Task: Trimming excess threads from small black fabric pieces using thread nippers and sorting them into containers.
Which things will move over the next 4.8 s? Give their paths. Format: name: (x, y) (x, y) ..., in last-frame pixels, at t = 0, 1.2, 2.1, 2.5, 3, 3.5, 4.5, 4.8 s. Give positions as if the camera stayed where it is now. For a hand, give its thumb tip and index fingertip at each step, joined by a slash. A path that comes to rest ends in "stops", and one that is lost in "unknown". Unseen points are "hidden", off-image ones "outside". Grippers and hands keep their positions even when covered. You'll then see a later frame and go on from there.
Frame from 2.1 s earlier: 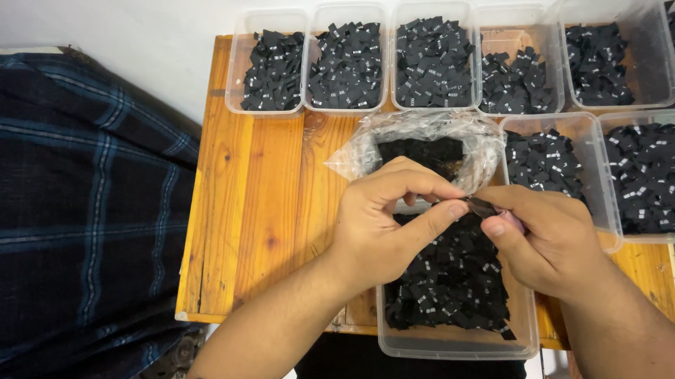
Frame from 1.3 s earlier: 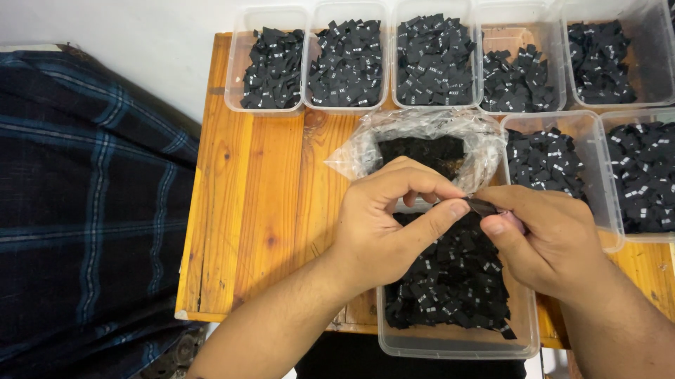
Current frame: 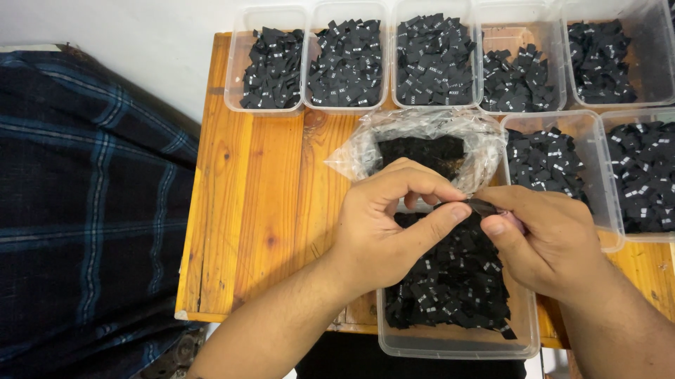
pink-handled thread nippers: (496, 213) (495, 207) (492, 209) (492, 211) (493, 211) (492, 209) (489, 183) (487, 178)
small black fabric label: (463, 201) (458, 196) (458, 202) (458, 202) (459, 203) (457, 200) (427, 161) (425, 156)
left hand: (462, 207)/(458, 199) (461, 201)/(451, 200) (459, 201)/(456, 202) (460, 203)/(455, 203) (461, 203)/(455, 202) (461, 202)/(453, 201) (424, 166)/(420, 155) (417, 162)/(415, 149)
right hand: (491, 220)/(478, 201) (491, 212)/(476, 198) (485, 217)/(474, 201) (486, 218)/(472, 200) (485, 219)/(472, 201) (485, 213)/(471, 201) (481, 192)/(486, 159) (479, 192)/(475, 157)

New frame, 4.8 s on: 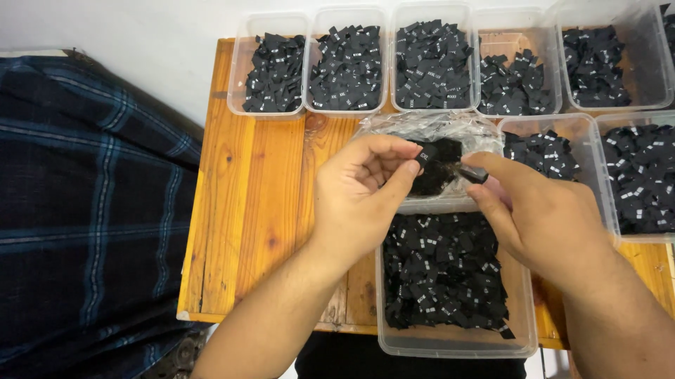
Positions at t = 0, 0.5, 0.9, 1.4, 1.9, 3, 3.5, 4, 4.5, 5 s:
pink-handled thread nippers: (484, 179) (496, 192) (523, 203) (568, 187) outside (596, 153) (577, 168) (568, 183) (561, 204) (523, 238)
small black fabric label: hidden hidden (463, 188) (498, 183) outside hidden hidden hidden hidden hidden
small black fabric label: hidden hidden hidden hidden hidden hidden hidden (441, 242) (459, 243) (464, 241)
left hand: (416, 163)/(414, 150) (342, 117)/(329, 99) (449, 197)/(446, 171) (463, 202)/(461, 179) (459, 197)/(462, 187) (403, 246)/(413, 236) (435, 241)/(434, 245) (455, 240)/(456, 245) (466, 262)/(464, 234) (472, 261)/(464, 228)
right hand: (476, 192)/(472, 158) (471, 196)/(485, 168) (481, 205)/(480, 183) (521, 186)/(520, 189) outside (567, 129)/(563, 100) (544, 150)/(541, 117) (526, 165)/(523, 142) (503, 205)/(497, 183) (470, 239)/(474, 236)

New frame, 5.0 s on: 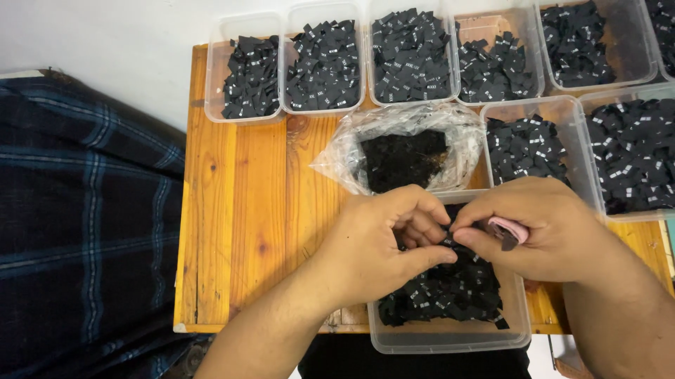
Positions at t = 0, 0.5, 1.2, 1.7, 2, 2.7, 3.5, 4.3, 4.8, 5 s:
pink-handled thread nippers: (507, 232) (501, 197) (459, 207) (459, 213) (458, 215) (514, 209) (511, 221) (478, 180) (501, 201) (509, 204)
small black fabric label: (448, 238) (436, 203) (426, 203) (431, 207) (434, 212) (451, 210) (454, 210) (423, 192) (429, 192) (447, 207)
left hand: (456, 259)/(446, 226) (432, 212)/(432, 192) (418, 202)/(413, 188) (423, 207)/(423, 193) (426, 211)/(429, 200) (441, 216)/(438, 204) (448, 221)/(443, 210) (415, 192)/(413, 184) (423, 198)/(432, 179) (432, 211)/(437, 177)
right hand: (455, 235)/(458, 232) (510, 211)/(464, 201) (461, 217)/(440, 200) (460, 223)/(435, 213) (461, 226)/(434, 213) (471, 212)/(466, 201) (462, 218)/(466, 213) (464, 180)/(465, 167) (459, 205)/(453, 185) (462, 209)/(458, 198)

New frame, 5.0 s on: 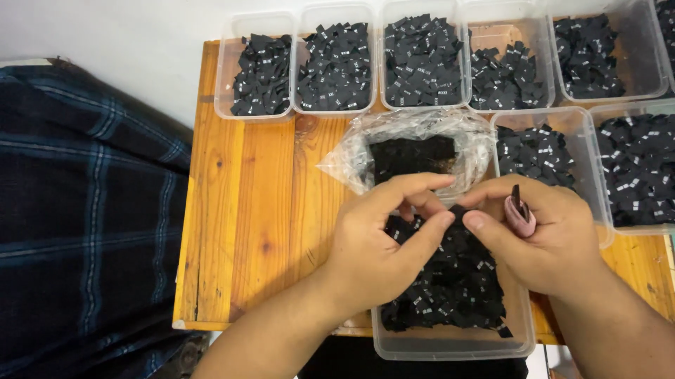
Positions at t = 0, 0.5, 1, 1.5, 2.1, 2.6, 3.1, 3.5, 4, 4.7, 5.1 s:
pink-handled thread nippers: (519, 213) (521, 212) (519, 213) (520, 212) (477, 210) (464, 217) (465, 218) (465, 219) (462, 219) stops
small black fabric label: (458, 213) (459, 214) (462, 215) (460, 215) (435, 195) (440, 208) (443, 210) stops
left hand: (444, 216)/(450, 182) (453, 218)/(455, 188) (454, 220)/(460, 190) (454, 222)/(457, 189) (430, 200)/(436, 193) (439, 211)/(441, 209) (441, 215)/(443, 212) (442, 216)/(441, 216) (441, 216)/(441, 218) stops
right hand: (470, 215)/(467, 204) (472, 214)/(472, 209) (476, 211)/(474, 213) (473, 215)/(475, 209) (484, 220)/(453, 214) (466, 230)/(453, 222) (467, 230)/(452, 221) (467, 231)/(456, 228) (466, 231)/(467, 238) (461, 232)/(463, 235) (460, 230)/(470, 240)

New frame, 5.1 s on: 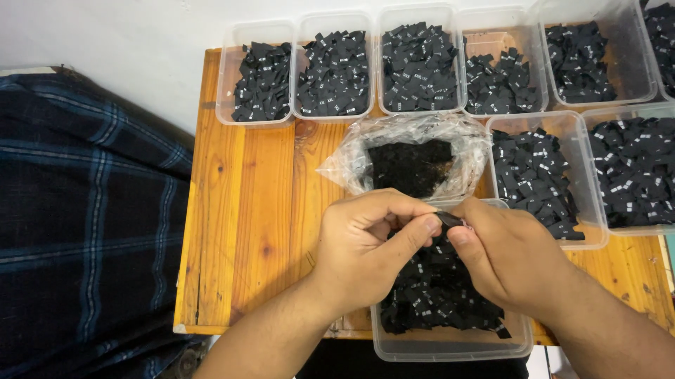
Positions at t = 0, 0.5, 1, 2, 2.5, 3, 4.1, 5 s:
pink-handled thread nippers: (456, 221) (452, 219) (455, 213) (448, 213) (456, 197) (455, 208) (458, 200) (451, 209)
small black fabric label: (437, 215) (435, 214) (431, 206) (435, 210) (430, 198) (432, 204) (425, 198) (427, 199)
left hand: (436, 219)/(437, 223) (434, 217)/(436, 224) (431, 211)/(432, 218) (434, 216)/(432, 223) (426, 203)/(430, 201) (429, 206)/(433, 208) (418, 202)/(422, 205) (421, 204)/(427, 201)
right hand: (457, 232)/(467, 242) (456, 229)/(472, 242) (460, 224)/(464, 231) (453, 224)/(471, 237) (459, 208)/(481, 212) (457, 220)/(469, 223) (460, 211)/(467, 211) (454, 223)/(470, 234)

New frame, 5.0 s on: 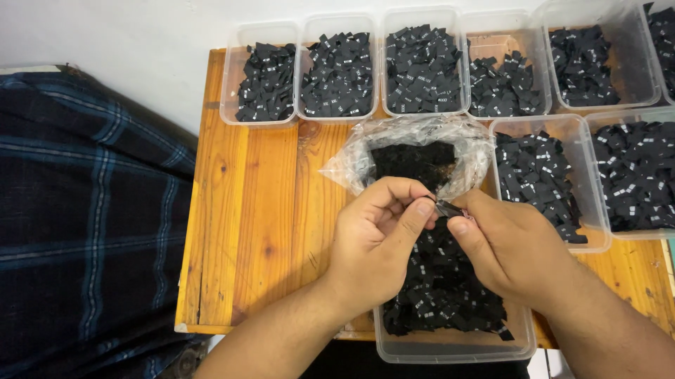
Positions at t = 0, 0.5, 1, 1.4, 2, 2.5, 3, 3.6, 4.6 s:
pink-handled thread nippers: (455, 211) (455, 211) (454, 210) (458, 210) (456, 211) (455, 211) (456, 211) (469, 196) (465, 208)
left hand: (426, 204)/(432, 202) (429, 205)/(432, 203) (430, 205)/(433, 203) (429, 205)/(435, 202) (434, 206)/(437, 206) (435, 209)/(436, 206) (435, 210)/(437, 210) (423, 197)/(433, 185) (422, 195)/(435, 183)
right hand: (458, 224)/(474, 236) (459, 223)/(472, 235) (458, 222)/(476, 237) (463, 222)/(479, 234) (461, 221)/(474, 234) (461, 222)/(467, 230) (460, 222)/(473, 237) (465, 212)/(469, 178) (440, 234)/(442, 176)

